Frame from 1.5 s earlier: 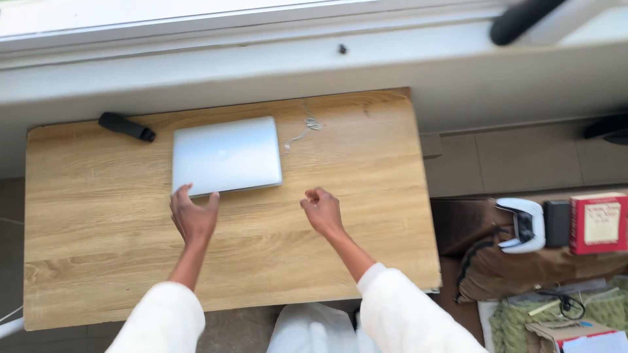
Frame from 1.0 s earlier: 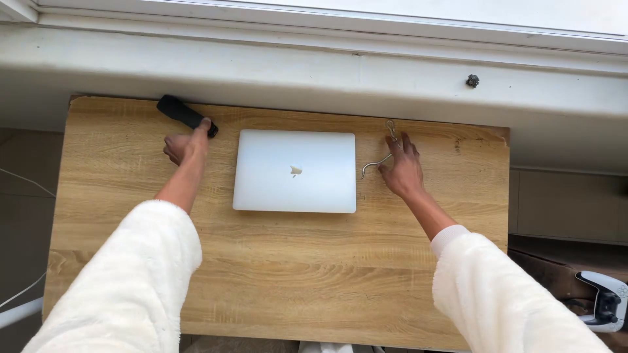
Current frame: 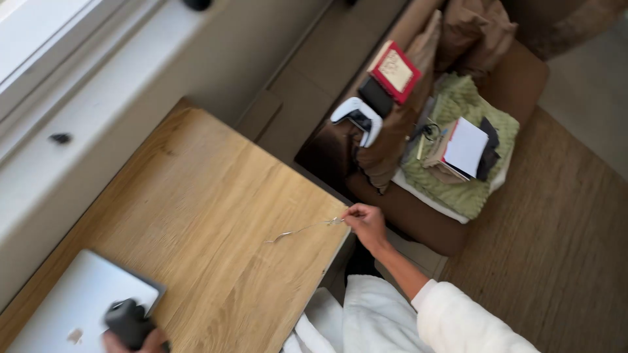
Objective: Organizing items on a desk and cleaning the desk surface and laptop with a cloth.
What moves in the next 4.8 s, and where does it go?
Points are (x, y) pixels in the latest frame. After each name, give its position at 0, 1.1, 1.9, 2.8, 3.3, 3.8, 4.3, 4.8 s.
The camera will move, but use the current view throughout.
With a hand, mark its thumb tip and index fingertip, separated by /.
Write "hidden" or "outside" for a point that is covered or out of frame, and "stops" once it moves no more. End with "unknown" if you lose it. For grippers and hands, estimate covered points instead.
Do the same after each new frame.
silver laptop: (78, 326) (78, 326) (78, 326) (78, 326) (78, 326) (105, 322) (153, 306) (389, 221)
black oblong device: hidden (482, 148) (473, 148) (467, 152) stops
white wired earphones: (332, 222) (489, 166) (477, 166) hidden hidden hidden hidden hidden
right hand: (347, 220)/(344, 219) (483, 173)/(484, 171) (470, 174)/(471, 172) (441, 162)/(442, 157) (242, 266)/(242, 257) (142, 287)/(151, 262) (193, 263)/(198, 254) (416, 218)/(411, 218)

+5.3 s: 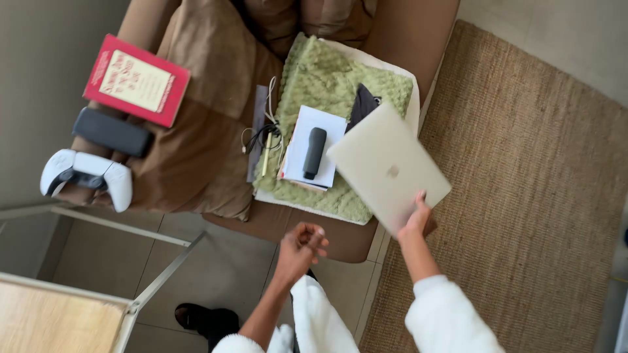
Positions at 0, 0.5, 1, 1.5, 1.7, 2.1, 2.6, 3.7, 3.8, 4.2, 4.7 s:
silver laptop: (390, 169) (364, 90) (350, 89) (342, 81) stops
dark gray cloth: (363, 105) (363, 105) (363, 105) (376, 132) (399, 150) outside outside outside outside outside outside
left hand: (318, 232)/(319, 235) (307, 258)/(306, 257) (356, 195)/(353, 188) (360, 175)/(360, 147) (372, 182)/(380, 129) (149, 326)/(124, 251) outside outside outside outside outside
right hand: (421, 189)/(412, 191) (394, 89)/(407, 99) (377, 101)/(389, 103) (394, 156)/(392, 152) (420, 162)/(415, 156) (159, 288)/(156, 283) outside outside outside outside outside

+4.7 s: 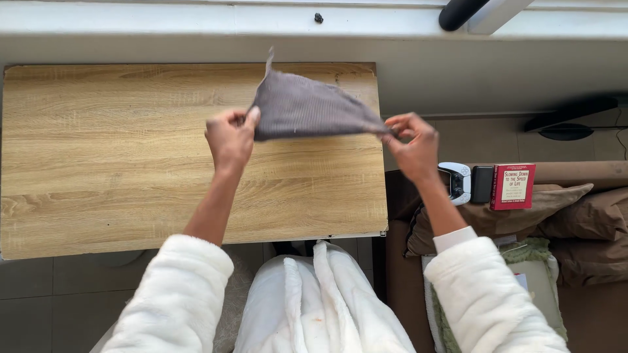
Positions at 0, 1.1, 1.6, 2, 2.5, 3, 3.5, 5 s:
dark gray cloth: (309, 108) (308, 168) (349, 113) (248, 103) (306, 100) (301, 93) (302, 103) (329, 117)
left hand: (254, 114)/(253, 117) (228, 160)/(208, 146) (215, 157)/(194, 141) (216, 156)/(194, 140) (216, 158)/(194, 140) (215, 158)/(194, 141) (215, 158)/(194, 141) (349, 118)/(341, 93)
right hand: (378, 134)/(385, 123) (303, 154)/(340, 152) (342, 91)/(366, 81) (227, 95)/(242, 76) (301, 91)/(308, 75) (284, 94)/(297, 76) (285, 102)/(291, 85) (366, 102)/(376, 90)

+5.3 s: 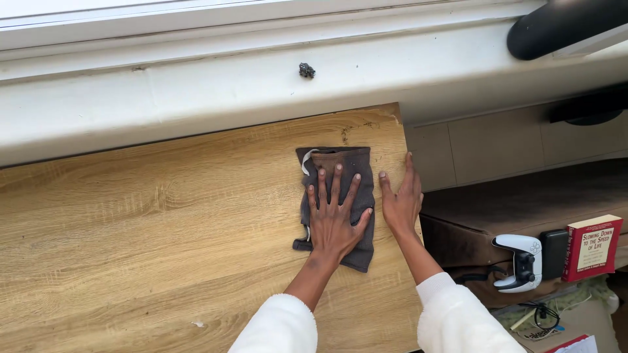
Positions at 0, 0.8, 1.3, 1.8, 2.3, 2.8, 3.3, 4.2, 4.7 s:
dark gray cloth: (336, 206) (154, 204) outside outside (147, 289) (301, 282) outside outside (235, 327)
left hand: (368, 209)/(355, 172) (171, 193)/(167, 163) outside outside (168, 282)/(141, 259) (336, 298)/(314, 266) outside/(218, 330) outside (255, 334)/(244, 305)

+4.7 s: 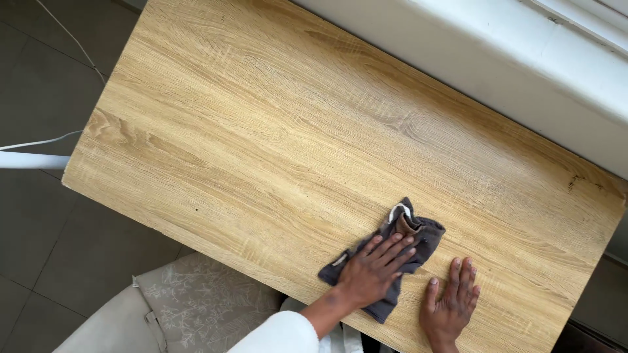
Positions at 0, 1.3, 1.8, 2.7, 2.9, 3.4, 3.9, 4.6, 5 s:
dark gray cloth: (386, 257) (310, 207) (336, 226) (311, 200) (370, 235) (231, 167) (376, 228) (257, 79) (202, 40)
left hand: (400, 275)/(411, 246) (324, 206)/(331, 182) (364, 232)/(362, 210) (339, 204)/(335, 183) (397, 252)/(397, 226) (246, 157)/(241, 134) (410, 242)/(406, 213) (264, 63)/(263, 33) (217, 33)/(208, 5)
right hand: (434, 281)/(459, 260) (436, 285)/(461, 264) (435, 284)/(461, 262) (422, 243)/(452, 223) (422, 242)/(452, 222) (421, 241)/(449, 221) (421, 242)/(453, 221) (423, 244)/(451, 227) (425, 248)/(448, 233)

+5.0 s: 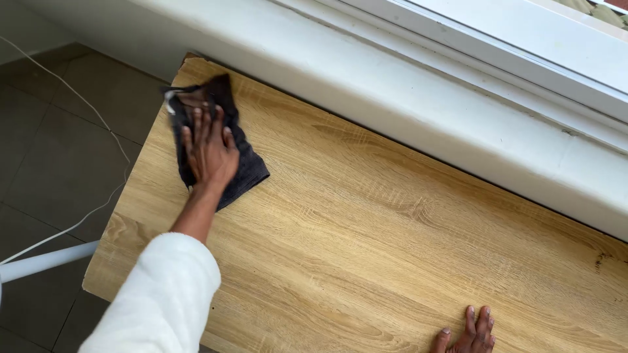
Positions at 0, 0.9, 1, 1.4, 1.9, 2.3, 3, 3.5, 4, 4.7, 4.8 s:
dark gray cloth: (213, 140) (298, 153) (361, 178) (455, 226) (203, 137) (161, 270) outside outside outside outside outside
left hand: (227, 132)/(217, 107) (339, 147)/(325, 120) (405, 181)/(396, 153) (480, 244)/(492, 217) (231, 133)/(216, 105) (188, 264)/(164, 240) outside/(400, 340) outside outside outside outside
right hand: (450, 329)/(473, 311) (447, 327)/(474, 306) (448, 328)/(475, 308) (451, 328)/(476, 309) (450, 330)/(474, 311) (449, 333)/(476, 312) outside outside outside outside outside

